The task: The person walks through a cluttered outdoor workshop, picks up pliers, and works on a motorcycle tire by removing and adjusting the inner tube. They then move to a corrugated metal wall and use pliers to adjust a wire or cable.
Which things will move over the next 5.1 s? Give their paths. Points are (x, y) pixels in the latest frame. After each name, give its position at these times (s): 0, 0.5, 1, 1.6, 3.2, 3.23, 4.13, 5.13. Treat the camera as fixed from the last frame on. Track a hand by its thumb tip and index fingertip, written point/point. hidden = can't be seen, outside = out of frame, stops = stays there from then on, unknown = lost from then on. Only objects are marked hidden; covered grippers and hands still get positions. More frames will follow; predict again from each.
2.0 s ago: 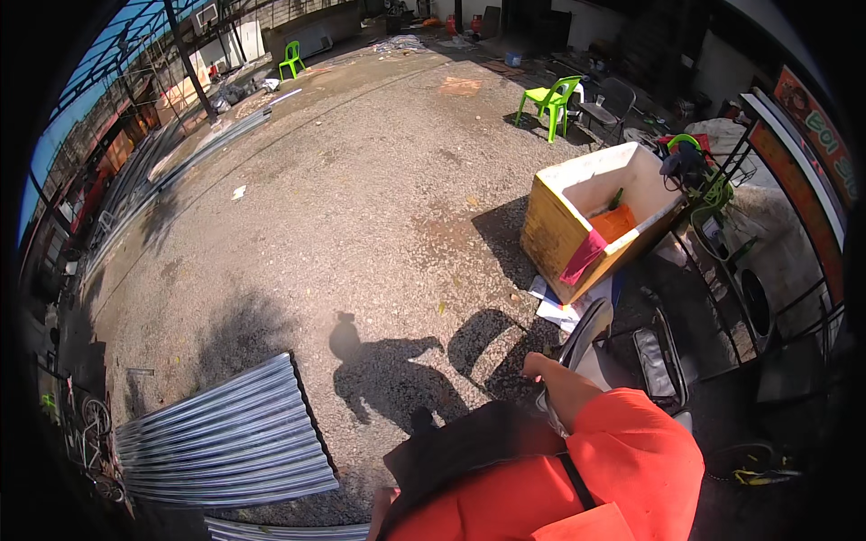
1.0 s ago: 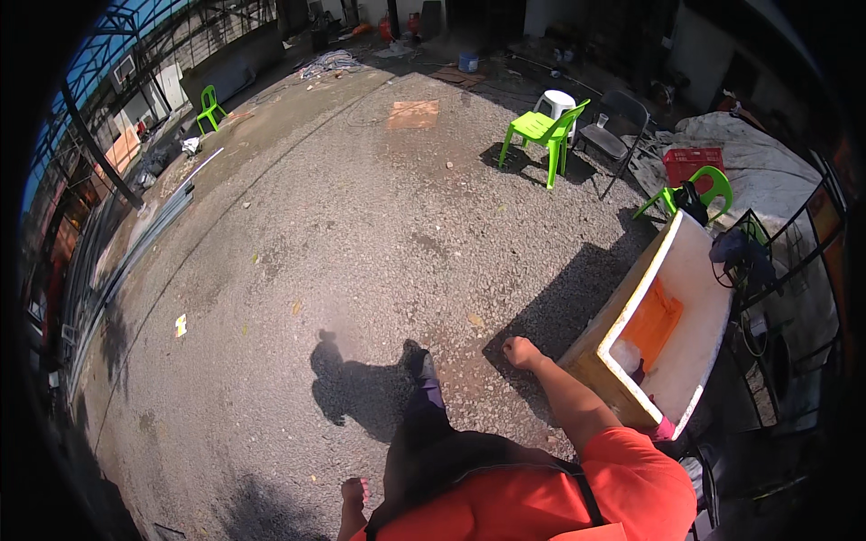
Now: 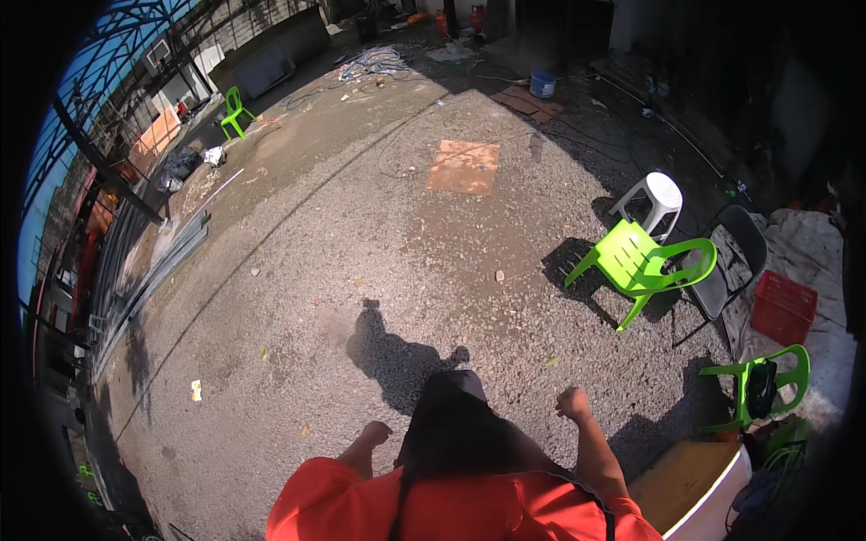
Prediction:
beige power cord with white plug: hidden hidden hidden (605, 47) (605, 47) (605, 47) (636, 77) (637, 44)
left hand: (387, 437)/(393, 434) (474, 257)/(472, 256) (505, 164)/(504, 169) (524, 123)/(519, 124) (592, 43)/(591, 43) (594, 43)/(593, 44) (633, 77)/(631, 76) (634, 46)/(633, 49)
right hand: (557, 398)/(559, 405) (604, 267)/(609, 276) (606, 177)/(612, 184) (619, 140)/(620, 143) (636, 84)/(635, 85) (637, 82)/(637, 82) (639, 58)/(639, 60) (638, 47)/(636, 47)

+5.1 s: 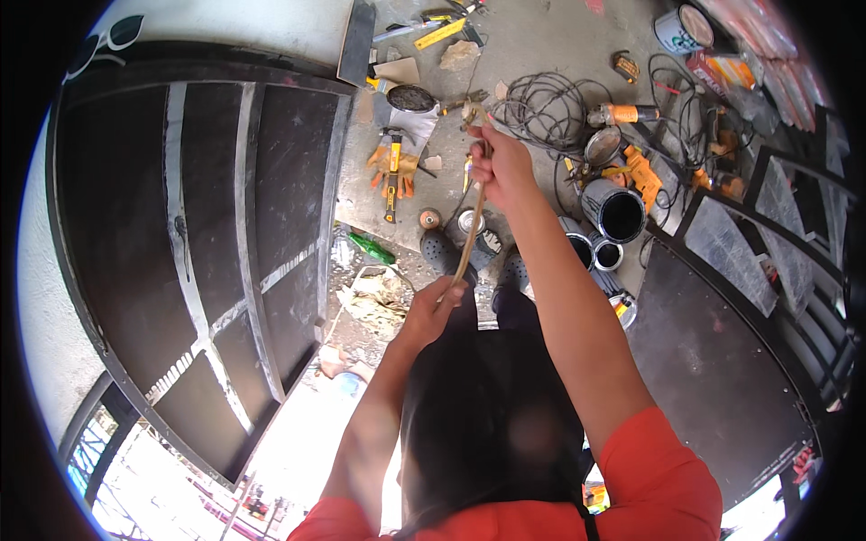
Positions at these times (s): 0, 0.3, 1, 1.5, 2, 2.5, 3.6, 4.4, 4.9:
beige power cord with white plug: (475, 223) (461, 231) (501, 411) (137, 426) (73, 331) (105, 285) (127, 248) (173, 182) (243, 243)
left hand: (454, 283)/(460, 277) (397, 167)/(475, 167) (457, 454)/(443, 450) (264, 475)/(298, 458) (215, 479)/(235, 466) (218, 386)/(210, 366) (287, 363)/(282, 342) (267, 361)/(262, 342) (347, 382)/(342, 366)
right hand: (488, 129)/(472, 141) (468, 303)/(452, 308) unknown

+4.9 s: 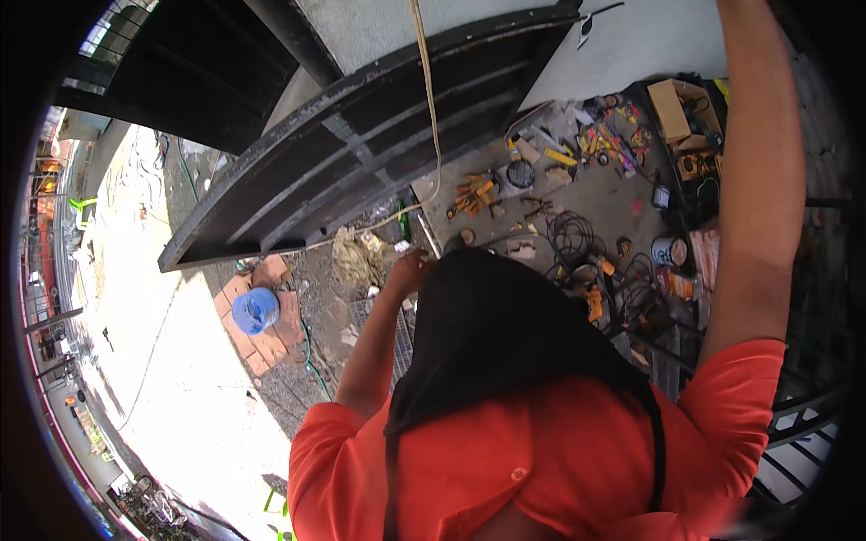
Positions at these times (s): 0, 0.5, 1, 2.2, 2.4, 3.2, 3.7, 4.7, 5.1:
pliers with yellow and black handles: (537, 208) (537, 208) (537, 208) (537, 200) (561, 221) (576, 305) (509, 376) (282, 468) (255, 503)
left hand: (433, 261)/(425, 253) (383, 348)/(387, 348) (398, 307)/(390, 306) (530, 205)/(525, 207) (541, 209)/(536, 220) (549, 293)/(535, 292) (490, 365)/(477, 369) (317, 486)/(318, 481) (267, 507)/(264, 500)

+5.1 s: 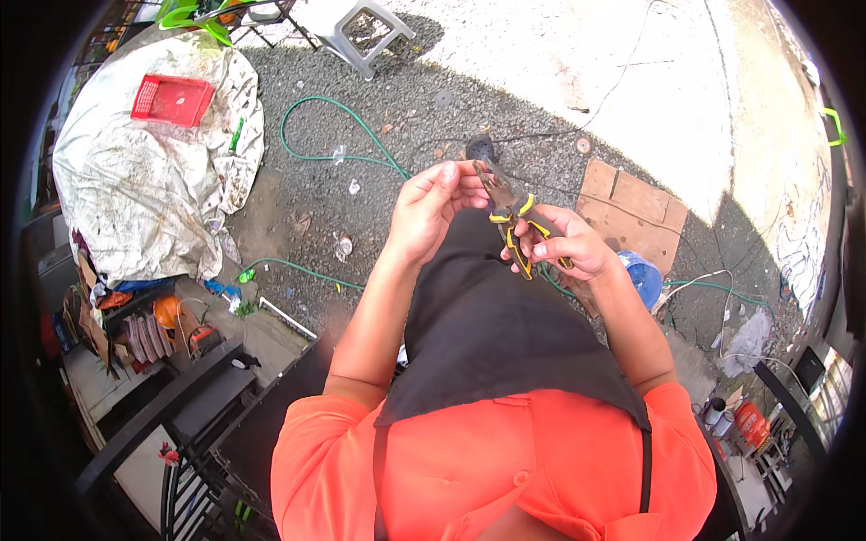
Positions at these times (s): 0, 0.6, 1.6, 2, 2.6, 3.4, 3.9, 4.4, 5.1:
pliers with yellow and black handles: (511, 216) outside hidden hidden hidden hidden hidden hidden hidden
left hand: (457, 168)/(480, 167) outside unknown
right hand: (539, 252)/(518, 232) outside unknown

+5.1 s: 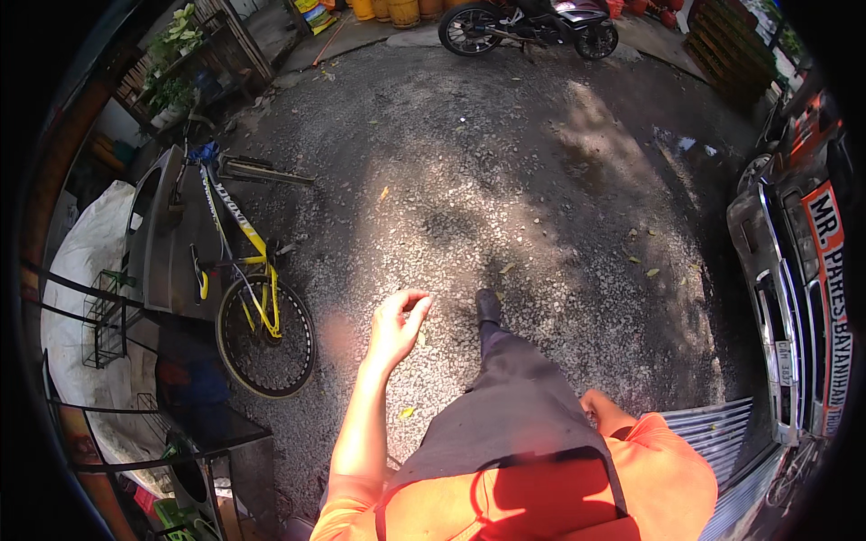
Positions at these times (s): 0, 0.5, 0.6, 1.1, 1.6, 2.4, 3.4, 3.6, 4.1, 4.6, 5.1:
pliers with yellow and black handles: (554, 321) (485, 149) (465, 113) (430, 62) (408, 33) outside (475, 10) (477, 10) (480, 10) (482, 10) (475, 12)
left hand: (424, 303)/(420, 299) (354, 289)/(354, 294) (353, 285)/(354, 290) (331, 68)/(332, 71) (316, 89)/(318, 91) outside (483, 21)/(485, 28) stops
right hand: (571, 404)/(575, 407) (487, 155)/(501, 162) (465, 115)/(477, 122) (463, 112)/(470, 117) (407, 31)/(414, 37) outside (469, 8)/(469, 7) (471, 9)/(471, 8) (475, 8)/(477, 7) (476, 6)/(475, 6) (473, 10)/(469, 10)

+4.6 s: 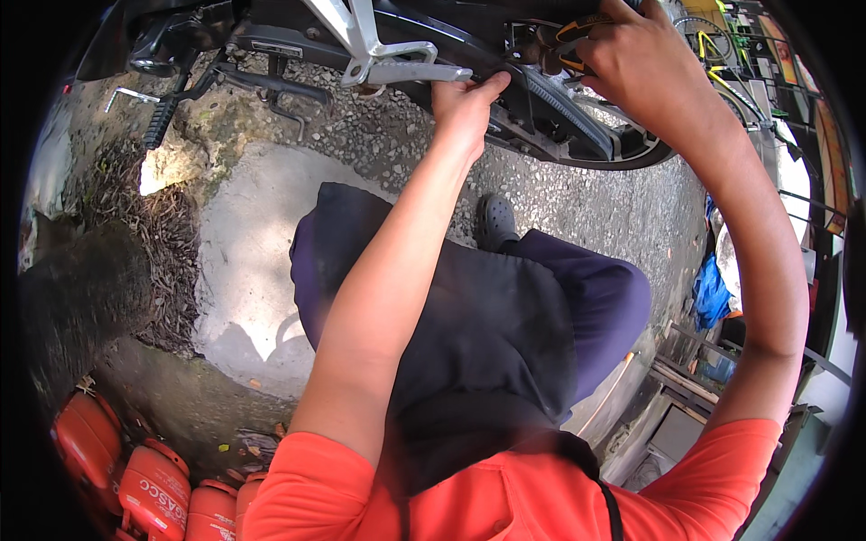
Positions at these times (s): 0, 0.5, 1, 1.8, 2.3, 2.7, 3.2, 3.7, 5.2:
pliers with yellow and black handles: (566, 46) (592, 77) (586, 56) (553, 47) (564, 59) (577, 88) (584, 97) (587, 95) (581, 55)
left hand: (510, 76)/(485, 66) (508, 75)/(478, 64) (493, 71)/(476, 61) (499, 74)/(481, 63) (498, 65)/(484, 62) (500, 65)/(489, 64) (500, 66)/(482, 65) (500, 67)/(482, 65) (542, 65)/(555, 64)
right hand: (615, 71)/(620, 70) (598, 95)/(626, 94) (614, 94)/(622, 79) (587, 53)/(586, 40) (603, 80)/(600, 55) (587, 109)/(591, 66) (587, 89)/(588, 109) (592, 94)/(593, 99) (614, 87)/(619, 66)

